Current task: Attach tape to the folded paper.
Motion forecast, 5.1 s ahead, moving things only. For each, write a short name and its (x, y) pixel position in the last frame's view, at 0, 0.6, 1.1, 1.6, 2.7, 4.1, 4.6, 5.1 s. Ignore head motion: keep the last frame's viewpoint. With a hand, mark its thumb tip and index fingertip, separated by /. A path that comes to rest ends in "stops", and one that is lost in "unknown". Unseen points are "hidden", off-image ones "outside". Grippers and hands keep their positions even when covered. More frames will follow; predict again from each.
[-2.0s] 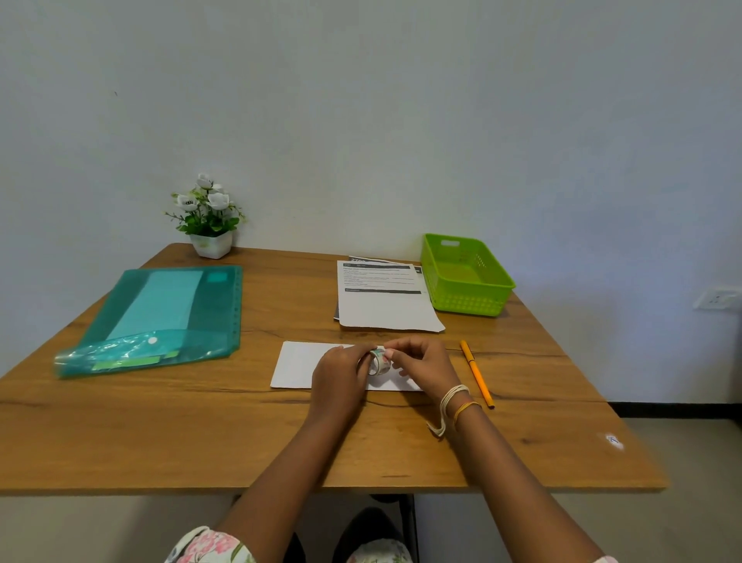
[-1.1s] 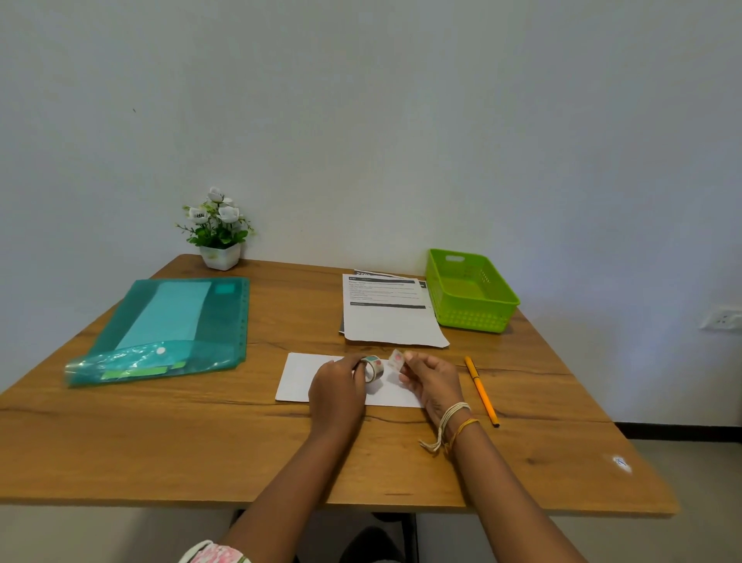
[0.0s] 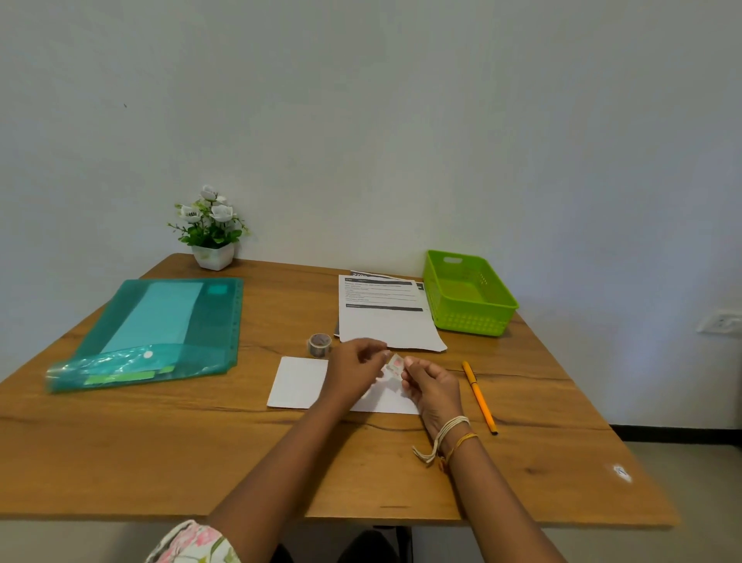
small piece of patterned tape: (394, 364) (399, 367) (406, 372) (425, 372) (426, 375) hidden hidden hidden
plain white envelope: (345, 385) (345, 385) (345, 385) (345, 385) (359, 389) stops
left hand: (385, 352)/(386, 344) (394, 357)/(393, 366) (396, 358)/(405, 358) (417, 359)/(430, 351) (432, 375)/(425, 369) (416, 373)/(420, 362) stops
right hand: (405, 363)/(402, 363) (408, 365)/(407, 361) (411, 360)/(414, 355) (430, 374)/(429, 374) (433, 375)/(432, 383) (424, 391)/(427, 365) (429, 390)/(431, 369) (424, 392)/(431, 362)

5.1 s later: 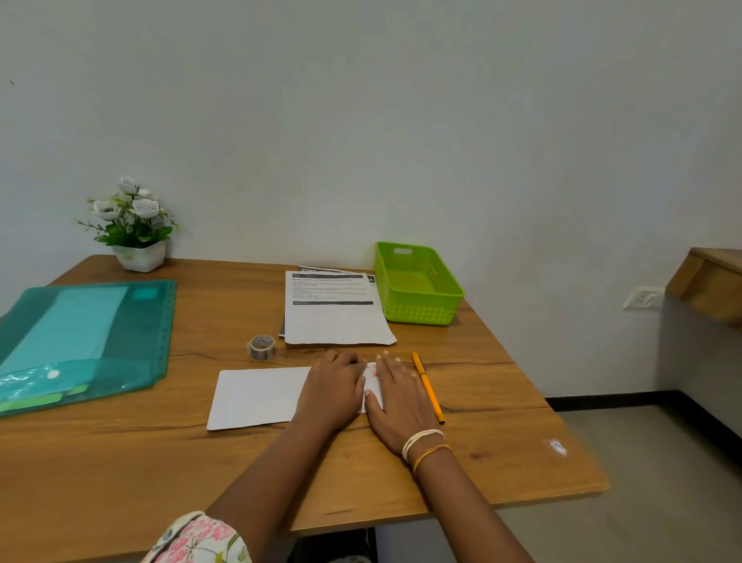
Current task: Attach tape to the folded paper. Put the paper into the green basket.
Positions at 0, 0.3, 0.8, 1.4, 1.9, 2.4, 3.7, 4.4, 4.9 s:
small piece of patterned tape: hidden hidden hidden (359, 368) (335, 331) (365, 270) hidden hidden hidden
plain white envelope: (301, 395) (301, 395) (303, 395) (299, 408) (333, 419) (376, 331) (413, 276) (414, 285) (414, 285)
left hand: (363, 372)/(366, 358) (364, 371)/(365, 358) (363, 370)/(364, 354) (358, 397)/(319, 356) (341, 349)/(327, 363) (354, 325)/(342, 361) (397, 279)/(396, 273) (308, 329)/(317, 323) (261, 343)/(266, 330)
right hand: (370, 388)/(378, 355) (366, 387)/(371, 356) (364, 387)/(377, 357) (370, 382)/(386, 377) (362, 368)/(373, 368) (394, 328)/(391, 325) (431, 283)/(432, 285) (359, 331)/(350, 325) (299, 337)/(302, 326)

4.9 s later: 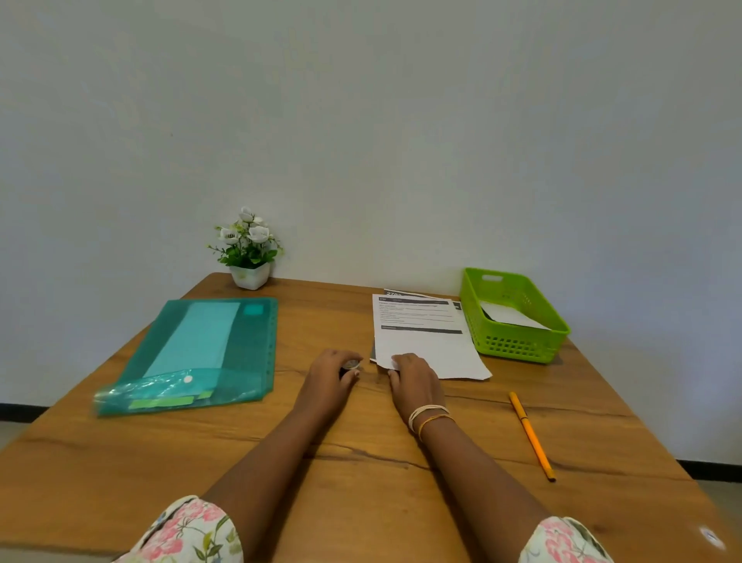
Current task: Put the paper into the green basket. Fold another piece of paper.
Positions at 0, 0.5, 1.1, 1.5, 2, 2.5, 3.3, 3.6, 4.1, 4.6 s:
small roll of patterned tape: (350, 366) (342, 346) stops
white printed sheet with two dark bars: (424, 334) (425, 334) (401, 379) (375, 444) (394, 434) (408, 420) (420, 419) (421, 417) (421, 436) (424, 429)
left hand: (356, 368)/(361, 354) (338, 355)/(344, 319) (298, 354)/(298, 346) (313, 365)/(311, 378) (318, 392)/(301, 355) (304, 375)/(315, 366) (357, 414)/(337, 390) (354, 393)/(346, 384) (377, 408)/(379, 388) (391, 432)/(385, 400)
right hand: (391, 364)/(393, 353) (415, 360)/(410, 358) (464, 421)/(455, 420) (475, 437)/(458, 445) (359, 443)/(374, 404) (363, 422)/(379, 390) (382, 426)/(384, 406) (381, 424)/(383, 403) (375, 398)/(369, 405) (397, 419)/(420, 389)

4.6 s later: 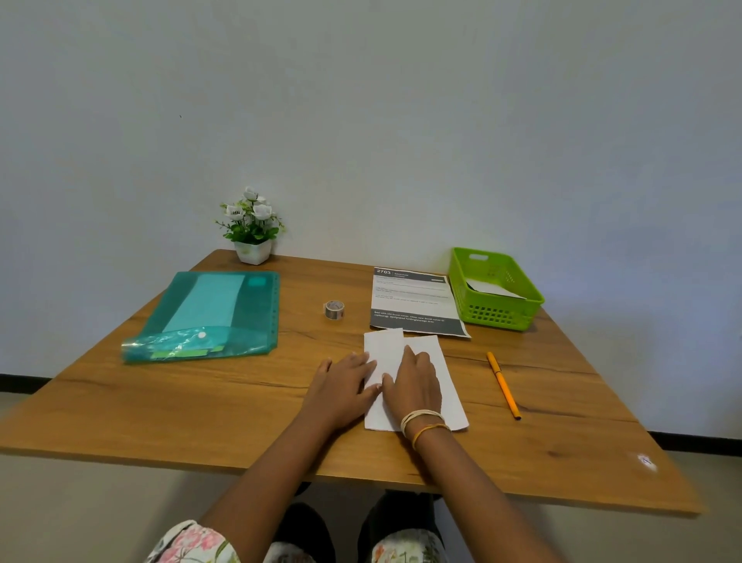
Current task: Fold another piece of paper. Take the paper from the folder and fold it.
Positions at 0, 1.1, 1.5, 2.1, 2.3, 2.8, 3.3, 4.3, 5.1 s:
white printed sheet with two dark bars: (410, 381) (396, 378) (389, 372) (390, 383) (403, 379) (402, 376) (389, 374) (402, 354) (386, 351)
teal plastic folder: (212, 315) (212, 315) (212, 315) (212, 315) (212, 315) (212, 315) (212, 315) (212, 315) (233, 316)
white envelope with yellow flap strip: (205, 311) (205, 311) (205, 311) (205, 311) (205, 311) (205, 311) (205, 311) (205, 311) (223, 311)
left hand: (381, 378)/(376, 354) (356, 335)/(354, 333) (348, 343)/(350, 339) (386, 377)/(388, 358) (377, 374)/(378, 354) (372, 373)/(372, 347) (346, 366)/(346, 341) (324, 369)/(324, 348) (280, 350)/(264, 322)
right hand: (386, 369)/(407, 345) (383, 368)/(390, 352) (379, 357)/(373, 355) (401, 371)/(400, 359) (407, 370)/(400, 352) (377, 372)/(377, 349) (421, 378)/(430, 355) (359, 372)/(358, 351) (303, 357)/(305, 341)

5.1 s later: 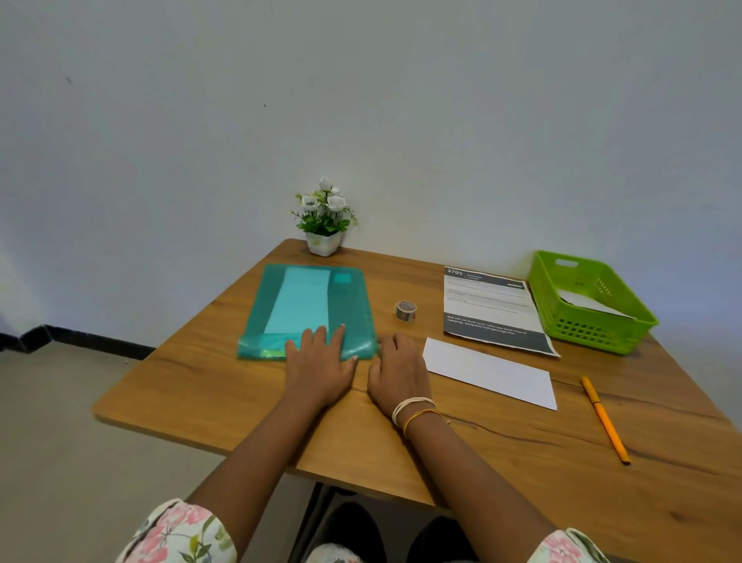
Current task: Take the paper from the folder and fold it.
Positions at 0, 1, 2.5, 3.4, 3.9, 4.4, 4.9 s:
teal plastic folder: (310, 311) (323, 320) (326, 322) (330, 314) (329, 313) (322, 308) (299, 301)
white envelope with yellow flap strip: (300, 305) (318, 316) (329, 320) (398, 298) (422, 280) (407, 327) (392, 339)
left hand: (354, 351)/(338, 319) (290, 328)/(309, 332) (288, 350)/(296, 342) (300, 333)/(300, 325) (339, 362)/(340, 336) (354, 359)/(339, 341) (324, 348)/(304, 332)
right hand: (378, 361)/(379, 344) (363, 363)/(348, 344) (362, 334)/(367, 327) (485, 247)/(468, 265) (478, 240)/(489, 263) (490, 306)/(492, 302) (463, 352)/(450, 348)

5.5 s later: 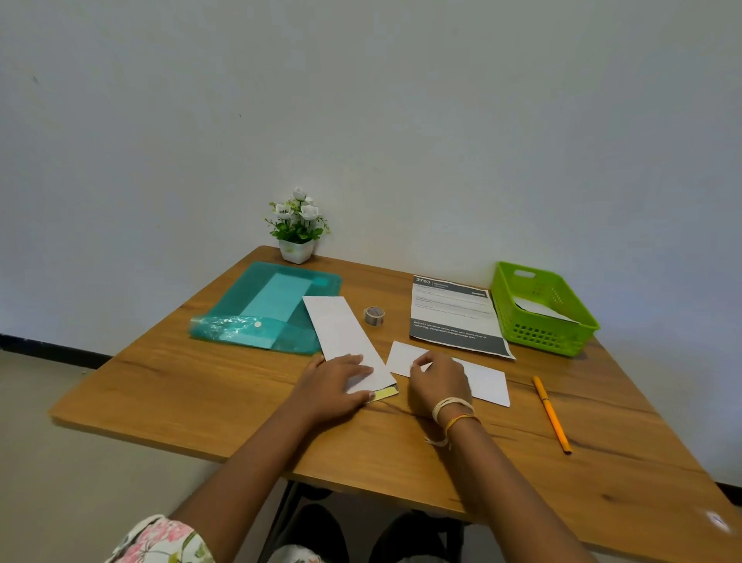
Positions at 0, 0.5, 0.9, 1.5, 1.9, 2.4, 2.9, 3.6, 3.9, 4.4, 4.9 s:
white printed sheet with two dark bars: (451, 373) (445, 381) (453, 402) (462, 410) (454, 395) stops
white envelope with yellow flap strip: (347, 344) (350, 344) (351, 345) (349, 347) (356, 349) (353, 349) (367, 322) (348, 361) (346, 357) (342, 352) (347, 357)
left hand: (376, 387)/(373, 360) (378, 387)/(377, 361) (379, 385)/(379, 362) (376, 377)/(373, 370) (377, 381)/(380, 369) (372, 384)/(380, 365) (344, 345)/(322, 331) (341, 334)/(354, 346) (336, 333)/(352, 344) (336, 333)/(355, 344) (338, 337)/(360, 351)
right hand: (414, 363)/(416, 360) (428, 378)/(455, 365) (430, 388)/(448, 377) (442, 385)/(459, 394) (414, 374)/(429, 356) (379, 381)/(399, 370) (382, 351)/(390, 361) (364, 399)/(368, 361) (360, 396)/(359, 373) (363, 381)/(357, 372) (354, 387)/(356, 381)

